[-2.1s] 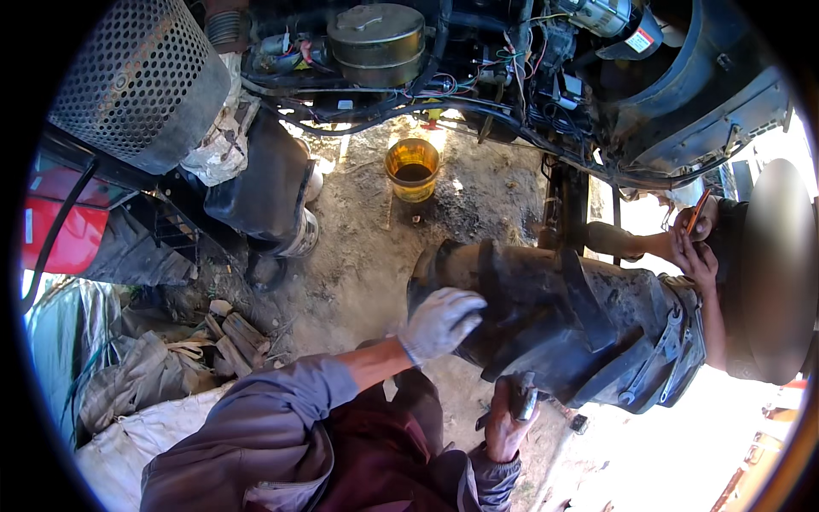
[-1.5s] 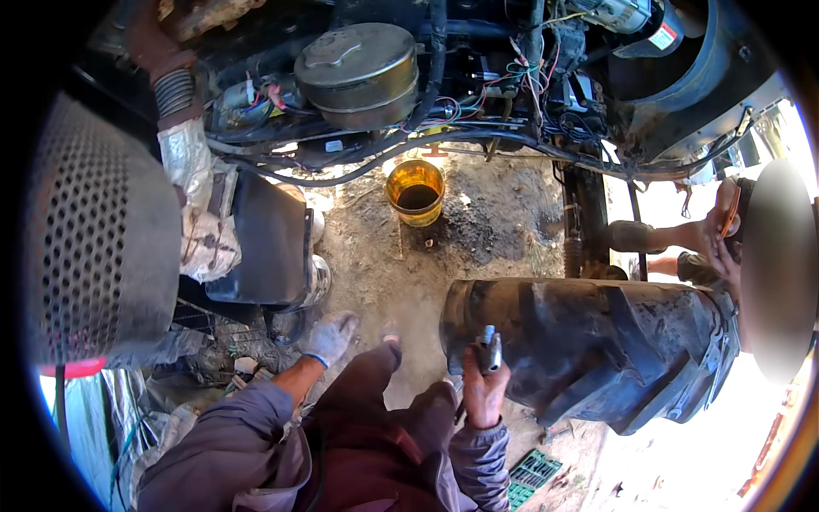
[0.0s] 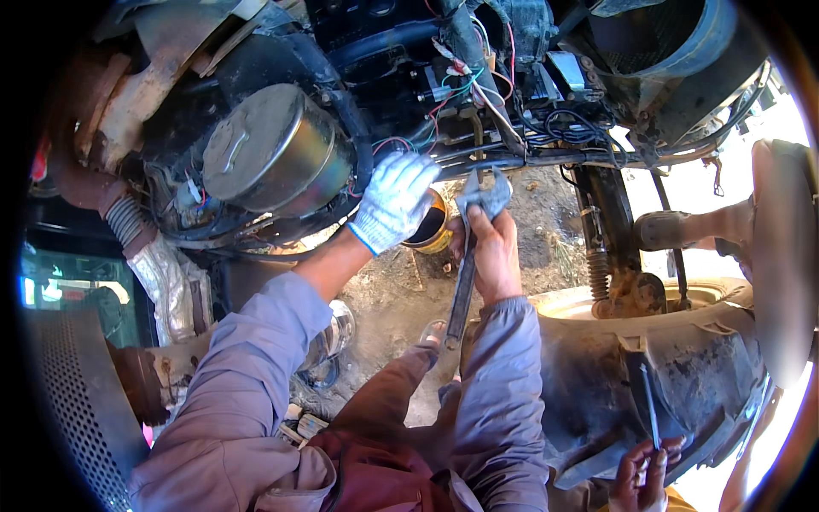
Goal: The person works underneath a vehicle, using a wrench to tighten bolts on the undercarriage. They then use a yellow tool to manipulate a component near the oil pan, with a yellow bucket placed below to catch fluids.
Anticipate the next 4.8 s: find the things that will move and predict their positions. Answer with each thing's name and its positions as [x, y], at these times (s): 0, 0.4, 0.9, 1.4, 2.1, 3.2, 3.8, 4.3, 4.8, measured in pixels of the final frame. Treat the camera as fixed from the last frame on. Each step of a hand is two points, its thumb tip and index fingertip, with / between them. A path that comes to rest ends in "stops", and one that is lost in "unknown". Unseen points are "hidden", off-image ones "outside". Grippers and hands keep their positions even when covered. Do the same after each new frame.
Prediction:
large steel adjustable wrench: [467, 256] [456, 212] [451, 212] [453, 210] [461, 202] [437, 195] [383, 172] [436, 204] [469, 173]
left hand: [427, 198]/[435, 168] [432, 204]/[435, 171] [430, 207]/[435, 172] [419, 197]/[421, 166] [422, 150]/[421, 120] [418, 191]/[412, 161] [267, 237]/[316, 215] [394, 277]/[394, 265] [418, 210]/[419, 179]
right hand: [474, 207]/[466, 207] [461, 150]/[449, 155] [467, 150]/[455, 156] [464, 156]/[454, 157] [466, 157]/[456, 154] [467, 135]/[445, 153] [468, 126]/[428, 127] [456, 149]/[441, 164] [465, 156]/[474, 159]

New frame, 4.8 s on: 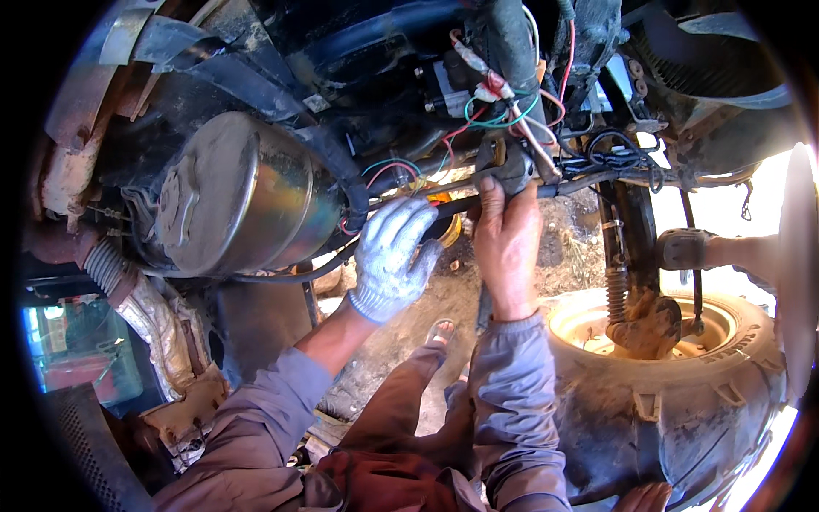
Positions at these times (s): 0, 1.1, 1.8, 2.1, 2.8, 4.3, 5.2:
large steel adjustable wrench: [493, 205] [461, 268] [496, 216] [485, 231] [478, 242] [488, 232] [460, 268]
right hand: [489, 185]/[498, 186] [503, 191]/[472, 208] [494, 183]/[506, 182] [494, 179]/[488, 180] [484, 189]/[478, 197] [489, 188]/[495, 185] [507, 176]/[485, 196]

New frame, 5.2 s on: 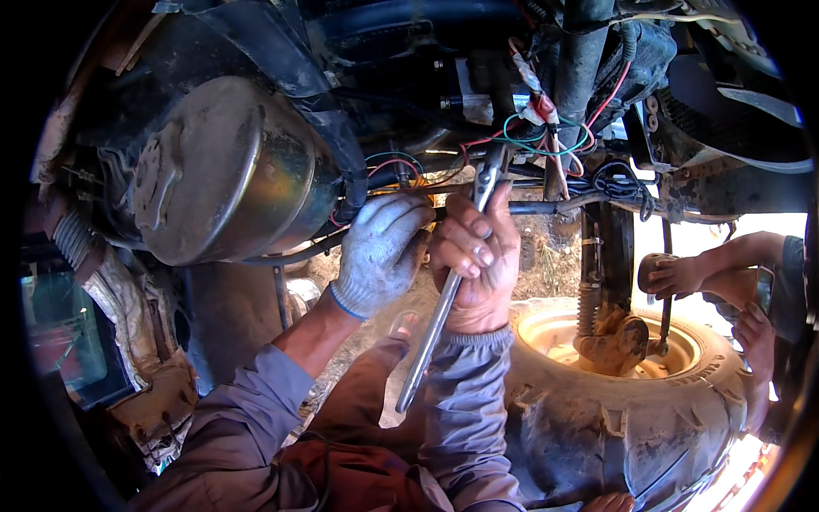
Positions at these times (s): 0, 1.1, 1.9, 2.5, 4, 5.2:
large steel adjustable wrench: [454, 275] [455, 280] [497, 229] [462, 275] [491, 234] [490, 234]
right hand: [514, 187]/[492, 206] [517, 185]/[488, 188] [504, 180]/[507, 181] [509, 192]/[478, 207] [500, 184]/[507, 184] [501, 175]/[502, 166]

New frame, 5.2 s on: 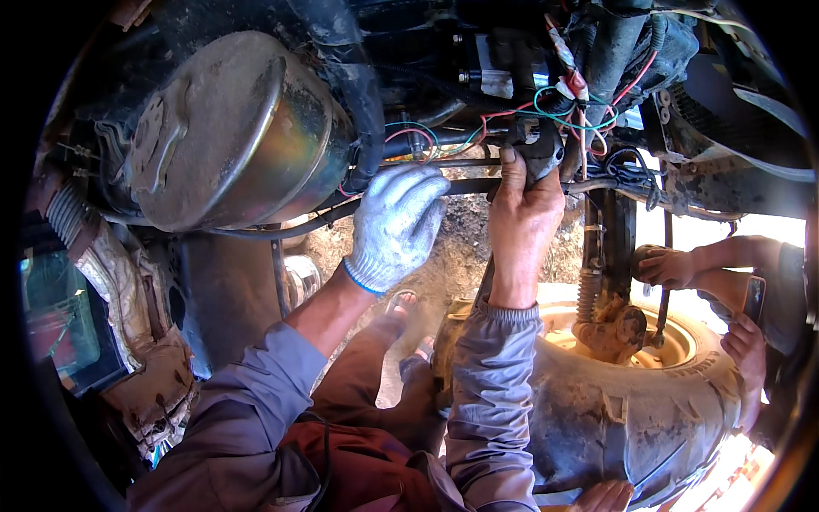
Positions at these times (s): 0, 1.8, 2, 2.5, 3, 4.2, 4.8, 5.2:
large steel adjustable wrench: [502, 211] [479, 242] [479, 257] [487, 237] [502, 208] [500, 231] [508, 208] [470, 260]
right hand: [515, 152]/[516, 144] [518, 150]/[496, 160] [540, 152]/[514, 180] [511, 169]/[501, 175] [513, 162]/[518, 164] [512, 172]/[511, 170] [517, 159]/[527, 160] [532, 160]/[509, 174]

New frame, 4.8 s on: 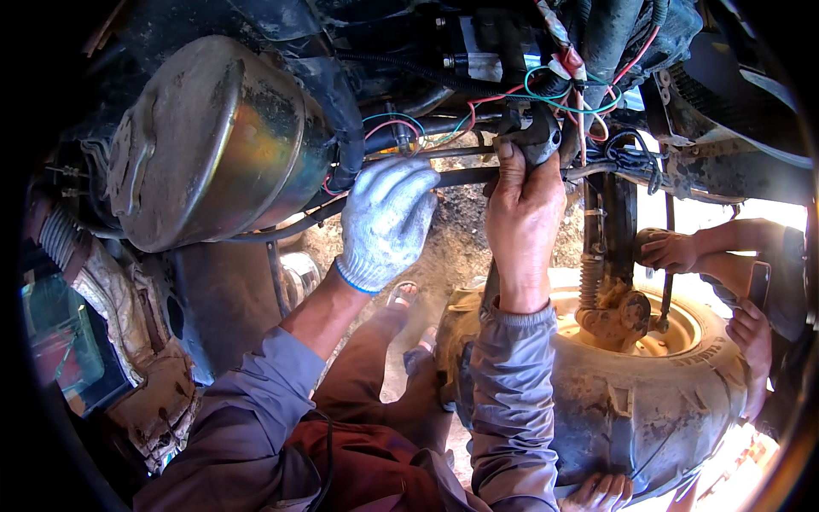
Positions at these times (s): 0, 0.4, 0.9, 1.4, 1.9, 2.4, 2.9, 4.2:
large steel adjustable wrench: [503, 198] [464, 256] [490, 219] [500, 197] [480, 239] [469, 237] [466, 233] [479, 234]
right hand: [511, 146]/[521, 147] [526, 147]/[502, 163] [503, 152]/[508, 153] [509, 146]/[522, 152] [507, 141]/[491, 151] stops

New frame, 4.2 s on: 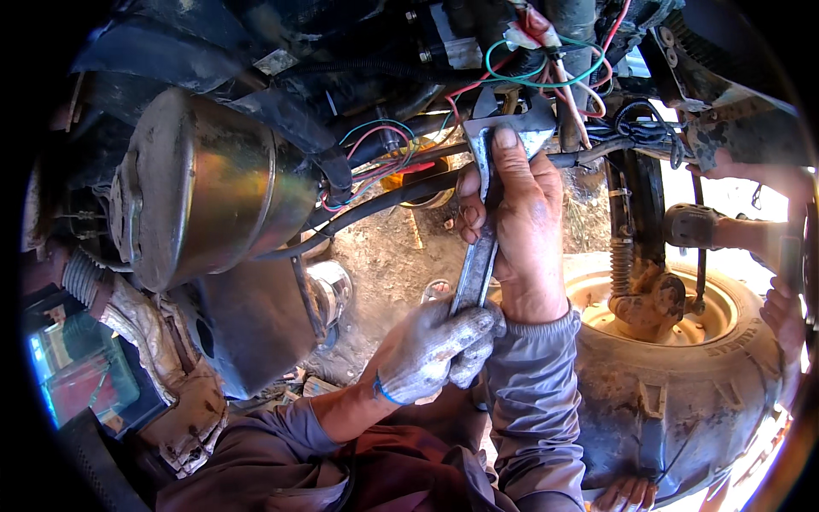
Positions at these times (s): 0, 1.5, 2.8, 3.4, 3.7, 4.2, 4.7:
large steel adjustable wrench: [485, 237] [431, 182] [430, 171] stops
left hand: [486, 314]/[499, 321] [418, 228]/[421, 231] [415, 219]/[413, 227] [414, 218]/[413, 225] [415, 222]/[415, 229] [418, 218]/[413, 229] [409, 217]/[405, 227]
right hand: [512, 130]/[487, 148] [429, 164]/[452, 178] [471, 154]/[453, 160] [475, 126]/[460, 115] [473, 128]/[458, 119] stops

